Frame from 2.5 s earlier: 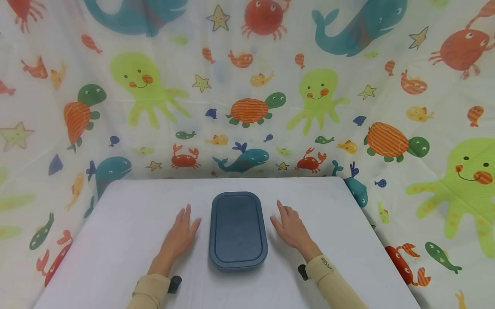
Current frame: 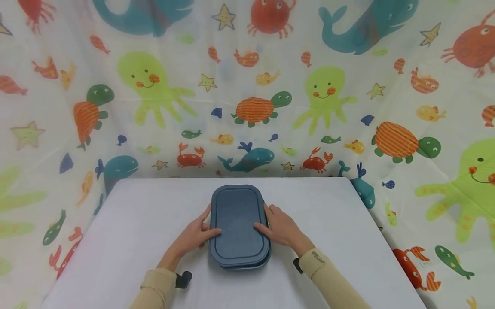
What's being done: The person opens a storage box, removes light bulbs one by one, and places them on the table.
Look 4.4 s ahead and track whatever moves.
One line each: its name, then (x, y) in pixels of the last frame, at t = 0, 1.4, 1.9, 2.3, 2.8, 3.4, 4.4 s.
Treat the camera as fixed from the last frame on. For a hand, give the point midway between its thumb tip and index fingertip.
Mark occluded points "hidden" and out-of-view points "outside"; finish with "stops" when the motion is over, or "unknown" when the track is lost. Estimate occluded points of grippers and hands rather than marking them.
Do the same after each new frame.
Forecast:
dark blue box lid: (237, 224) (204, 226) (193, 226) (183, 231) (178, 241) (177, 246) (178, 249)
left hand: (211, 219) (178, 220) (167, 220) (156, 226) (153, 233) (153, 241) (155, 237)
right hand: (255, 216) (224, 220) (213, 218) (203, 224) (185, 235) (191, 237) (197, 233)

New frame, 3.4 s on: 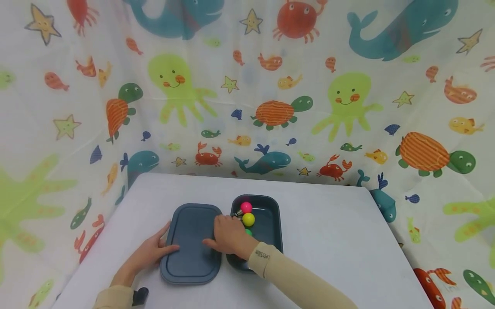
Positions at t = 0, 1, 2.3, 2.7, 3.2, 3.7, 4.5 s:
left hand: (169, 235) (171, 231) (204, 218) (211, 217) (216, 217) (222, 219) (230, 223)
right hand: (206, 234) (212, 231) (237, 221) (244, 218) (250, 216) (255, 215) (259, 215)

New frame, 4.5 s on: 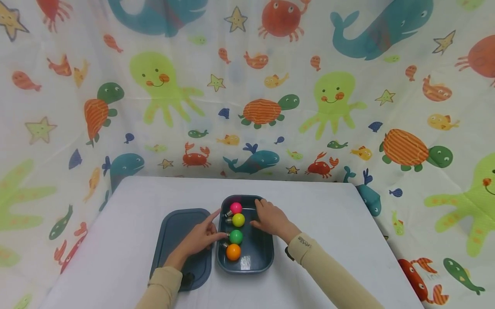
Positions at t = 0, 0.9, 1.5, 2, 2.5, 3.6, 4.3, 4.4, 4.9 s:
yellow light bulb: (238, 220) (238, 220) (238, 220) (236, 219) (236, 220) (242, 203) (284, 195) (285, 198) (287, 207)
right hand: (248, 214) (240, 209) (237, 207) (235, 214) (232, 221) (242, 205) (283, 197) (285, 202) (286, 209)

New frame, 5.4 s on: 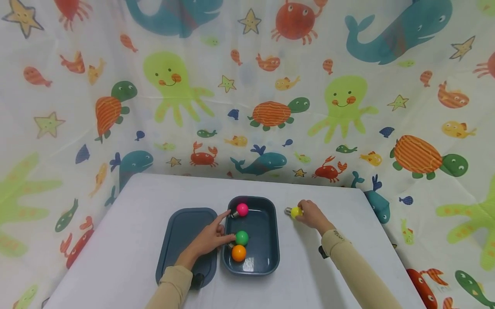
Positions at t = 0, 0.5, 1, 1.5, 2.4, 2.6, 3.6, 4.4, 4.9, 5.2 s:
right hand: (293, 214) (292, 207) (280, 198) (268, 196) (248, 203) (244, 206) (236, 212) (235, 214) stops

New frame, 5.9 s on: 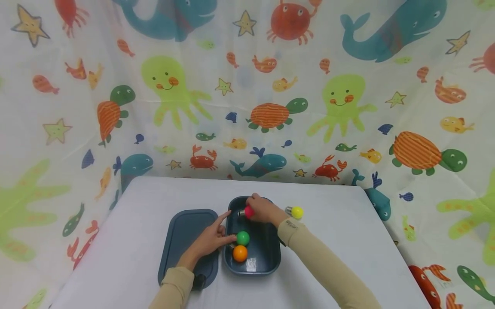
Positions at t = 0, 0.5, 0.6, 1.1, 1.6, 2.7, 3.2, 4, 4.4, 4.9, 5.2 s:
pink light bulb: (249, 211) (254, 211) (256, 210) (265, 207) (278, 202) (291, 221) (290, 221) (291, 221) (292, 222) (297, 223) (297, 223)
right hand: (243, 213) (248, 213) (249, 212) (259, 208) (272, 204) (286, 223) (287, 223) (289, 219) (290, 218) (280, 207) (273, 208)

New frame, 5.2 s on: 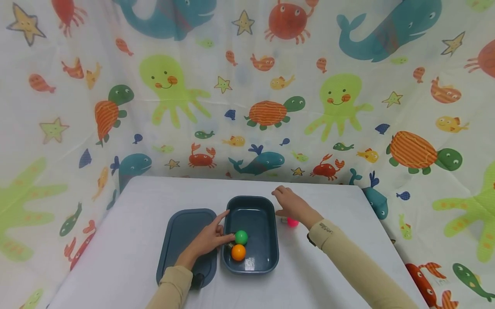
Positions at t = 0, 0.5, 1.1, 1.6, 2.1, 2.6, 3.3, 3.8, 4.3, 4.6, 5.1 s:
green light bulb: (241, 237) (241, 237) (241, 237) (241, 237) (239, 234) (240, 235) (242, 236) (246, 231) (256, 216) (263, 207) (280, 204)
right hand: (270, 205) (256, 211) (242, 223) (236, 231) (235, 235) (234, 238) (236, 239) (241, 234) (252, 219) (259, 209) (277, 208)

